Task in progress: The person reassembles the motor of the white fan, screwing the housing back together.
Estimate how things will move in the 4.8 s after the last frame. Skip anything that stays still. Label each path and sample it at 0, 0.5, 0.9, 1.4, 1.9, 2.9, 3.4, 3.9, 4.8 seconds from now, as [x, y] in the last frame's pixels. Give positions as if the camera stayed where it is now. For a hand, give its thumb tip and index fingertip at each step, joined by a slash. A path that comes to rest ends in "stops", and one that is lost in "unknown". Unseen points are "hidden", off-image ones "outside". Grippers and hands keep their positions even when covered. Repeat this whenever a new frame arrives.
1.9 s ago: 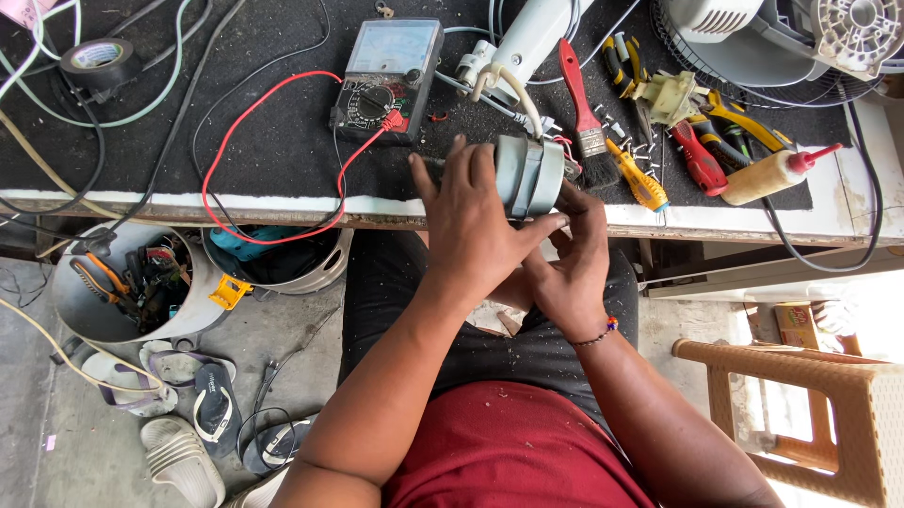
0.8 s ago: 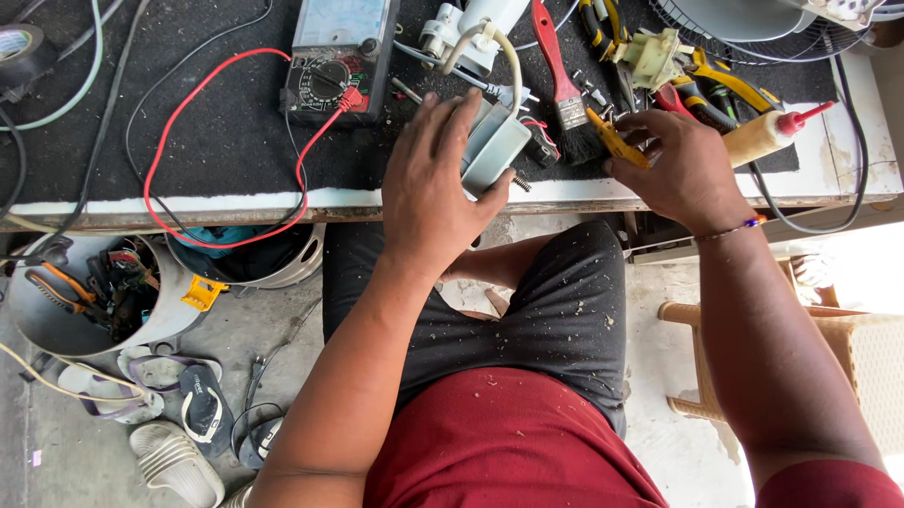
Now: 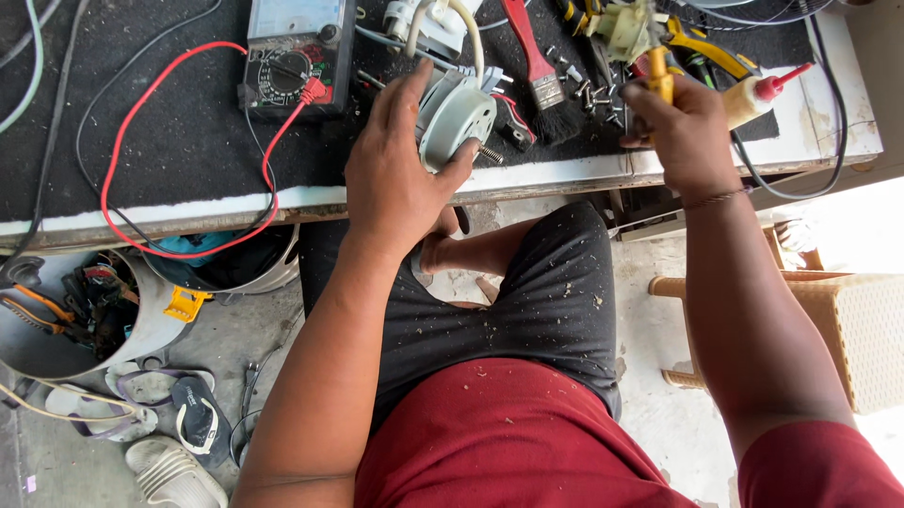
grey metal fan motor: [453, 123] [456, 125] [468, 136] [474, 148] [479, 138] [439, 112] [434, 115] [435, 118] [425, 115]
yellow-handled screwdriver: [658, 73] [599, 69] [623, 64] [618, 105] [575, 99] [575, 101] [530, 109] [570, 138] [573, 154]
small metal screw: hidden hidden hidden hidden [515, 120] [510, 107] [474, 110] [504, 139] [506, 158]
left hand: [471, 144]/[423, 63] [473, 149]/[424, 68] [490, 165]/[445, 82] [506, 166]/[456, 85] [501, 153]/[484, 81] [464, 127]/[428, 47] [468, 124]/[412, 43] [467, 138]/[405, 59] [503, 162]/[515, 132]
right hand: [625, 90]/[629, 104] [580, 87]/[605, 88] [578, 87]/[607, 77] [560, 118]/[582, 118] [527, 110]/[539, 109] [523, 117]/[533, 109] [487, 115]/[500, 104] [517, 148]/[529, 137] [511, 167]/[524, 151]

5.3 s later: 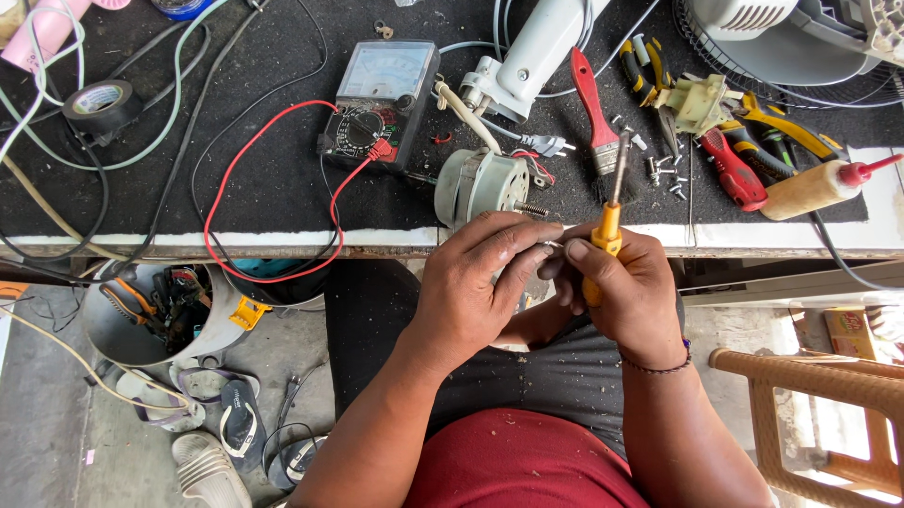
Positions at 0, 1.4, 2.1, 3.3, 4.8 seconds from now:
yellow-handled screwdriver: [607, 230] [607, 234] [590, 250] [581, 206] [509, 158]
small metal screw: [554, 244] [550, 251] hidden [531, 212] hidden
left hand: [545, 244]/[560, 225] [551, 252]/[556, 239] [536, 250]/[522, 266] [459, 190]/[455, 180] [469, 192]/[472, 181]
right hand: [566, 246]/[552, 251] [559, 264]/[557, 257] [550, 268]/[552, 269] [543, 214]/[559, 205] [499, 176]/[513, 159]

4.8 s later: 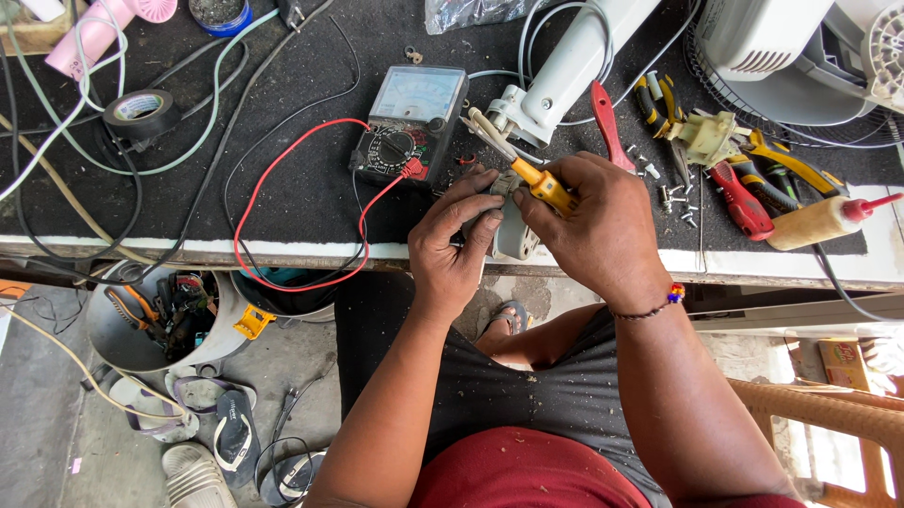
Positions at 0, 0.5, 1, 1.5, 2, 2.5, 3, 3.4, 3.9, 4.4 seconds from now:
yellow-handled screwdriver: [537, 181] [613, 230] [607, 240] [609, 238] [603, 237] [605, 240] [611, 238] [621, 218] [622, 224] [628, 223]
left hand: [499, 211]/[503, 201] [476, 199]/[481, 181] [478, 188]/[480, 176] [479, 187]/[482, 175] [479, 179]/[486, 169] [484, 183]/[489, 170] [479, 191]/[490, 173] stops
right hand: [527, 197]/[540, 181] [605, 248]/[616, 217] [600, 258]/[603, 223] [600, 255]/[599, 213] [601, 255]/[602, 212] [600, 256]/[599, 217] [622, 260]/[612, 212] [651, 228]/[700, 198] [691, 249]/[718, 199] [664, 252]/[756, 199]

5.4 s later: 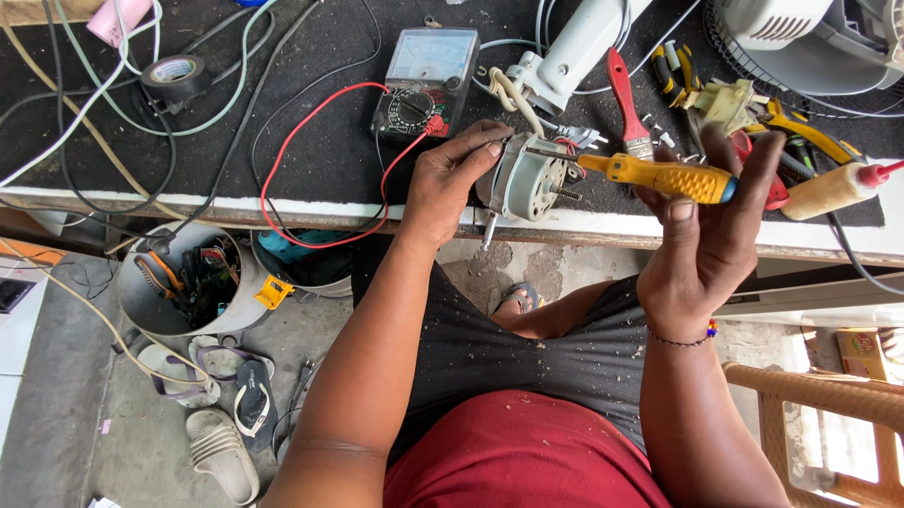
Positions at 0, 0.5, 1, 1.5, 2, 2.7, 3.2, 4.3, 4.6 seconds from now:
right hand: [685, 203]/[776, 147] [690, 209]/[767, 156] [692, 206]/[764, 152] [688, 208]/[757, 159] [685, 210]/[757, 162] [686, 208]/[762, 160] [688, 210]/[762, 156] stops

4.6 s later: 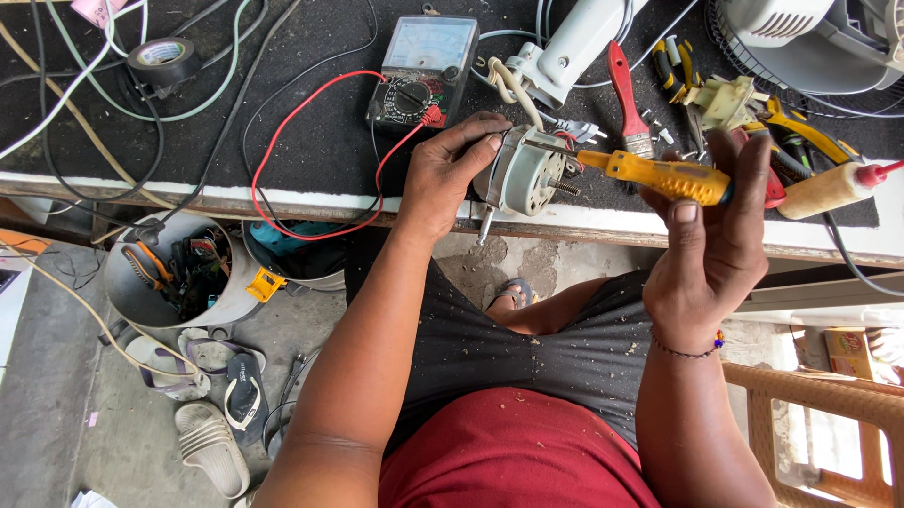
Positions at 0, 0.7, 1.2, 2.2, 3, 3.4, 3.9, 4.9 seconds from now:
right hand: [691, 206]/[764, 147] [692, 208]/[744, 159] [695, 205]/[747, 156] [703, 210]/[759, 141] [688, 205]/[738, 161] [687, 211]/[762, 146] [696, 210]/[738, 166] [687, 203]/[738, 157]

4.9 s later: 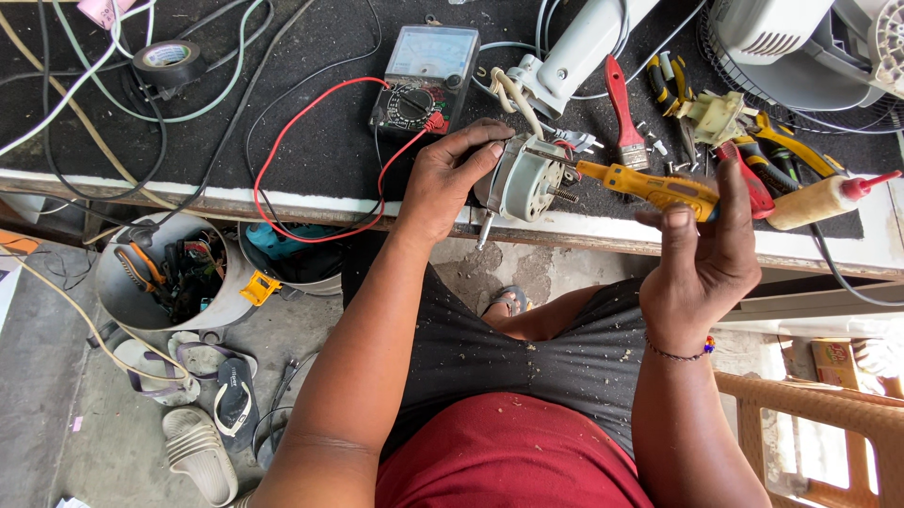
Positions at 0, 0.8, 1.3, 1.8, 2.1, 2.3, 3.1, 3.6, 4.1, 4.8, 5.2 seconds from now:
grey metal fan motor: [521, 176] [518, 179] [527, 170] [531, 172] [529, 171] [530, 172] [532, 175] [530, 176] [522, 175] [530, 175] [551, 174]
yellow-handled screwdriver: [627, 181] [624, 191] [615, 184] [628, 172] [620, 180] [600, 178] [620, 179] [726, 94] [725, 154] [699, 167] [752, 149]
left hand: [499, 149]/[510, 132] [528, 186]/[513, 138] [548, 200]/[517, 133] [549, 200]/[517, 132] [547, 199]/[518, 132] [546, 200]/[517, 132] [548, 197]/[517, 132] [549, 196]/[513, 135] [544, 222]/[475, 159] [547, 220]/[493, 146] [569, 220]/[532, 138]
right hand: [683, 211]/[733, 168] [642, 231]/[676, 184] [639, 219]/[630, 171] [657, 178]/[635, 167] [634, 205]/[625, 161] [627, 197]/[596, 166] [612, 187]/[596, 160] [731, 126]/[721, 79] [687, 163]/[696, 155] [691, 179]/[698, 160] [718, 159]/[732, 157]

